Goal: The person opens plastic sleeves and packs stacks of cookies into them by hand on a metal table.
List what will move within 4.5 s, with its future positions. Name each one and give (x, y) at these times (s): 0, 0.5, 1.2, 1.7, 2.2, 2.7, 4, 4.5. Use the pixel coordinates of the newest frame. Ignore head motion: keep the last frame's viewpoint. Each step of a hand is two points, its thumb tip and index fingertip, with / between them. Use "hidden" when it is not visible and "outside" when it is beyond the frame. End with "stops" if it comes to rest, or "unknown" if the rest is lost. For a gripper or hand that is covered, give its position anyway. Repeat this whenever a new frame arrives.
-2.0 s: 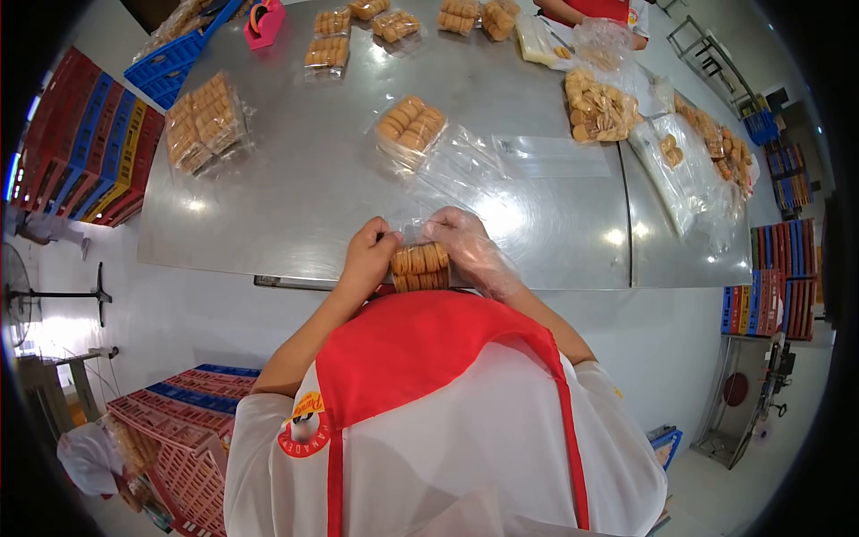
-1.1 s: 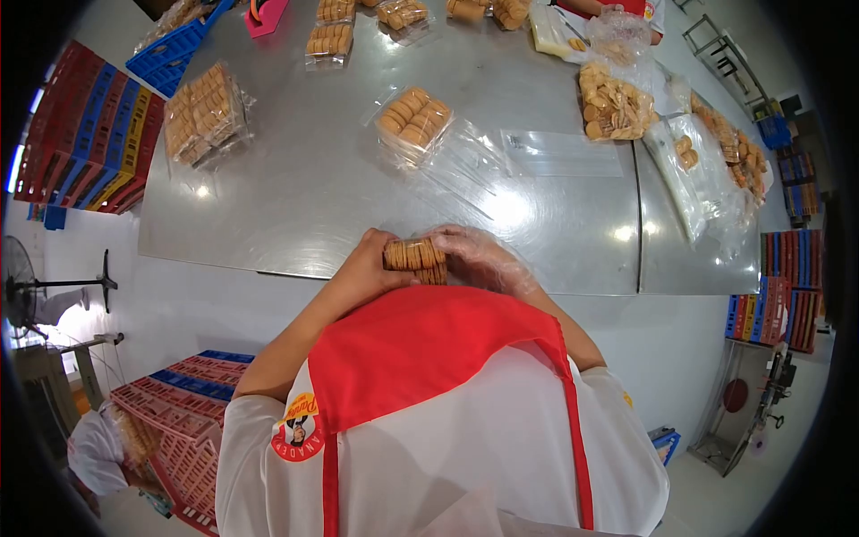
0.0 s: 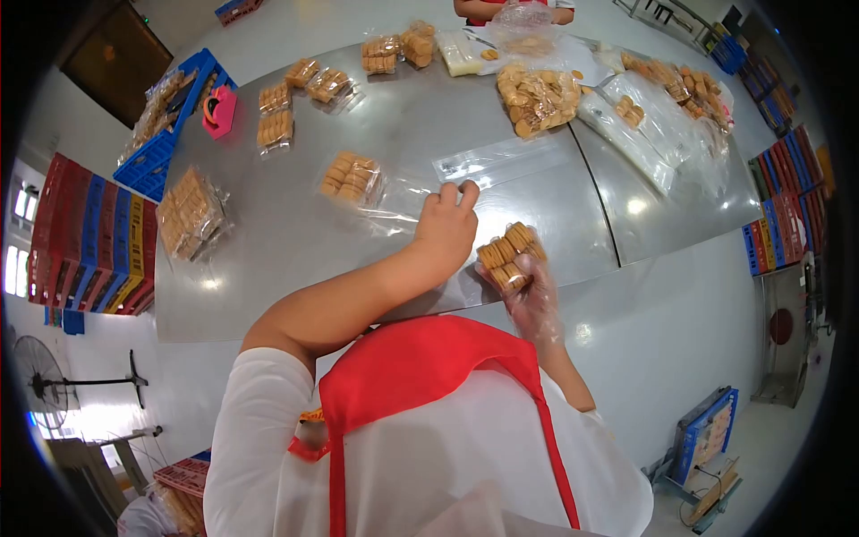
small wrapped cookie pack: (510, 258) (492, 208) (456, 199) (415, 211) (406, 191) (362, 181) (371, 191) (371, 191)
small wrapped cookie pack: (275, 130) (275, 130) (275, 130) (275, 130) (275, 130) (275, 130) (307, 249) (359, 282)
clear sleeve of cookie packs: (365, 185) (360, 181) (358, 173) (380, 196) (380, 178) (354, 162) (362, 171) (362, 171)
left hand: (458, 231)/(459, 219) (436, 217)/(435, 192) (430, 196)/(438, 156) (457, 238)/(462, 203) (451, 241)/(453, 220) (387, 255)/(384, 252) (273, 228)/(279, 220) (332, 250)/(336, 241)
right hand: (523, 260)/(524, 230) (504, 219)/(514, 178) (446, 216)/(451, 171) (438, 212)/(421, 206) (399, 180)/(398, 160) (353, 207)/(336, 176) (360, 264)/(345, 210) (362, 243)/(364, 240)

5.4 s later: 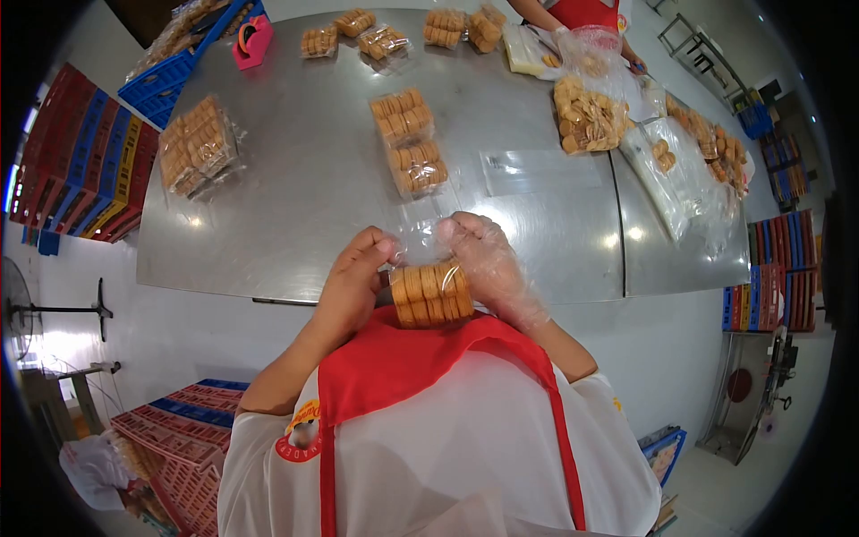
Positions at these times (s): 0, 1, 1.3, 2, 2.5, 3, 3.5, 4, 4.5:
small wrapped cookie pack: (431, 291) (424, 286) (421, 296) (413, 298) (411, 291) (451, 224) (492, 272) (467, 234) (499, 181)
clear sleeve of cookie packs: (411, 144) (411, 144) (411, 144) (411, 144) (411, 144) (411, 144) (408, 145) (407, 139) (432, 154)
left hand: (390, 246)/(394, 250) (385, 260)/(384, 259) (395, 263)/(393, 261) (384, 262)/(385, 275) (394, 284)/(394, 272) (425, 209)/(446, 227) (461, 245)/(471, 230) (445, 217)/(467, 193) (507, 225)/(518, 196)
right hand: (443, 224)/(444, 250) (445, 225)/(436, 237) (430, 251)/(428, 262) (420, 252)/(408, 259) (421, 278)/(409, 270) (514, 235)/(450, 203) (514, 270)/(489, 257) (482, 227)/(464, 212) (498, 210)/(498, 185)

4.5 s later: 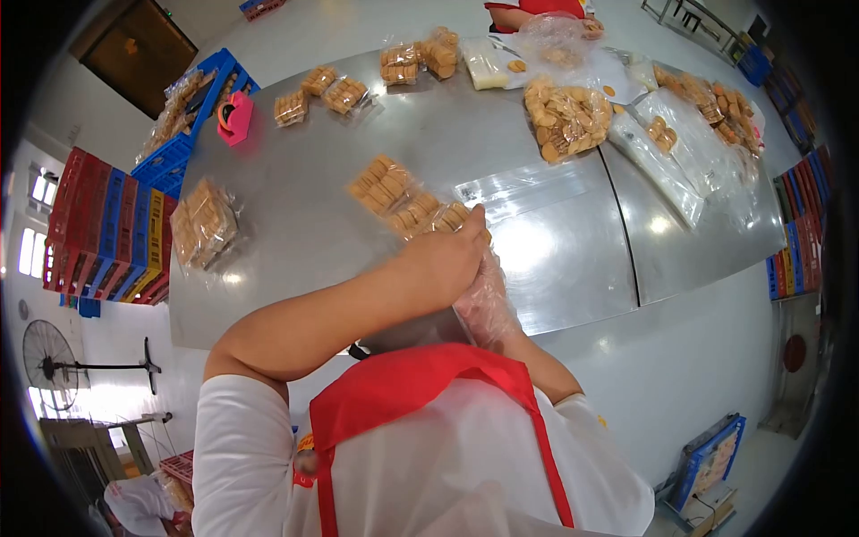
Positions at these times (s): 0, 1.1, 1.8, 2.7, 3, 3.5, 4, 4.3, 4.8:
small wrapped cookie pack: (454, 220) (428, 236) (410, 234) (396, 212) (347, 179) (348, 221) (314, 235) (251, 250) hidden
clear sleeve of cookie packs: (400, 200) (407, 216) (401, 214) (386, 194) (360, 204) (364, 251) (325, 262) (260, 278) (226, 309)
left hand: (461, 267)/(473, 233) (464, 297)/(482, 253) (375, 236)/(351, 215) (390, 258)/(382, 265) (289, 170)/(291, 174) (362, 276)/(328, 227) (325, 293)/(277, 223) (258, 296)/(233, 235) (193, 320)/(201, 253)
right hand: (446, 254)/(448, 227) (440, 260)/(458, 241) (415, 290)/(404, 279) (426, 250)/(427, 236) (374, 141)/(382, 149) (381, 178)/(378, 180) (311, 263)/(331, 216) (248, 312)/(289, 216) (216, 354)/(251, 268)

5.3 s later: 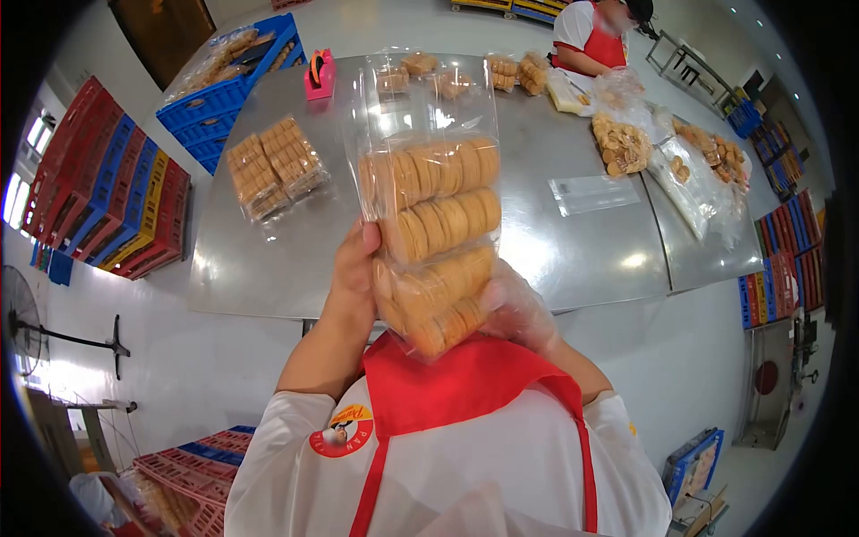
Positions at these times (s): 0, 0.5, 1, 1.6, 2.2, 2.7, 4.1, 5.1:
clear sleeve of cookie packs: (432, 239) (443, 208) (464, 196) (374, 192) (332, 125) (338, 131) stops
empty clear plastic sleeve: (593, 193) (593, 193) (593, 193) (593, 193) (593, 193) (593, 193) (546, 208) (574, 198)
left hand: (366, 231)/(410, 188) (401, 201)/(384, 143) (483, 200)/(415, 148) (373, 238)/(385, 194) (304, 268)/(299, 240) (375, 236)/(374, 214) (541, 229)/(538, 208) (565, 220)/(565, 200)
right hand: (494, 285)/(436, 226) (473, 259)/(477, 187) (515, 181)/(464, 187) (412, 158)/(378, 168) (330, 107)/(334, 111) (586, 247)/(582, 247) (649, 217)/(645, 220) (664, 208)/(664, 207)

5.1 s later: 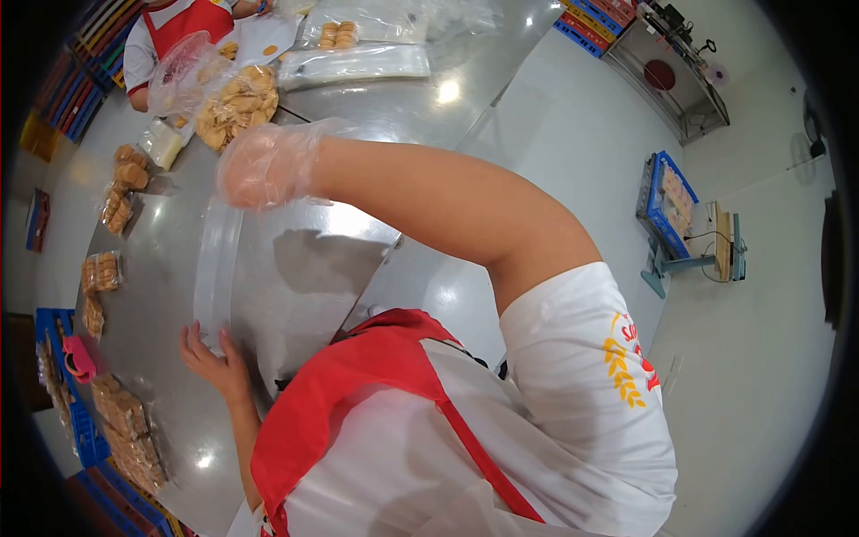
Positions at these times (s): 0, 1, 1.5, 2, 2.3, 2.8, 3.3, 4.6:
empty clear plastic sleeve: (216, 268) (216, 268) (216, 268) (216, 268) (216, 268) (220, 257) (247, 252) (455, 278)
left hand: (215, 332)/(194, 323) (384, 345)/(340, 366) (391, 340)/(352, 360) (220, 335)/(225, 363) (216, 308)/(214, 316) (235, 273)/(212, 262) (249, 239)/(241, 216) (363, 155)/(343, 164)
right hand: (258, 193)/(260, 186) (229, 159)/(233, 154) (269, 66)/(270, 68) (526, 242)/(536, 235) (495, 305)/(496, 304) (480, 105)/(481, 106) (390, 112)/(389, 101) (419, 124)/(421, 121)

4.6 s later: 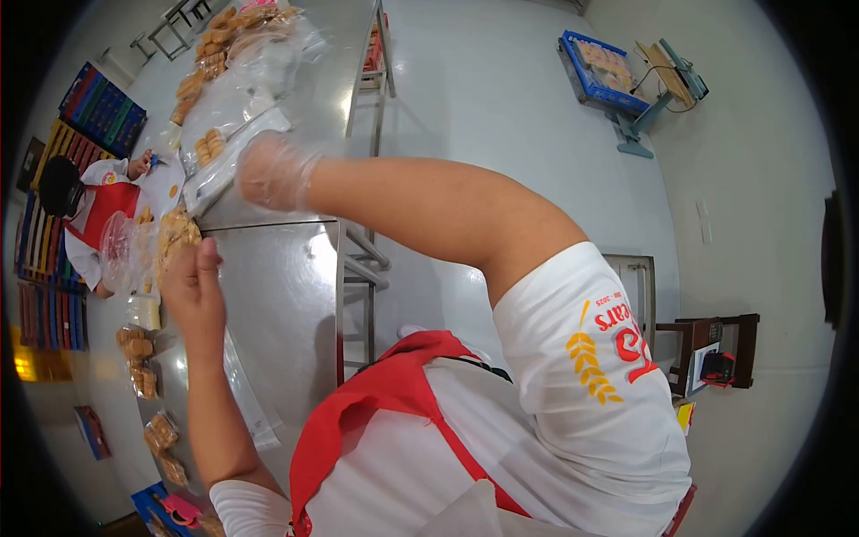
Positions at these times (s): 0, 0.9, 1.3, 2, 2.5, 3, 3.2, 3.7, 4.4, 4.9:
empty clear plastic sleeve: (247, 396) (247, 396) (247, 396) (247, 396) (247, 396) (247, 396) (214, 395) (229, 395) (221, 392) (191, 422)
left hand: (224, 251)/(216, 267) (352, 226)/(349, 213) (436, 283)/(463, 258) (386, 389)/(365, 371) (535, 323)/(549, 310) (315, 333)/(306, 329) (232, 362)/(212, 362) (246, 381)/(224, 391) (224, 386)/(218, 395) (192, 413)/(200, 409)
right hand: (270, 188)/(272, 184) (355, 123)/(355, 124) (357, 123)/(357, 123) (371, 211)/(377, 206) (381, 244)/(386, 238) (458, 252)/(463, 255) (501, 299)/(510, 304) (303, 209)/(301, 205) (236, 339)/(238, 335) (197, 390)/(197, 384)

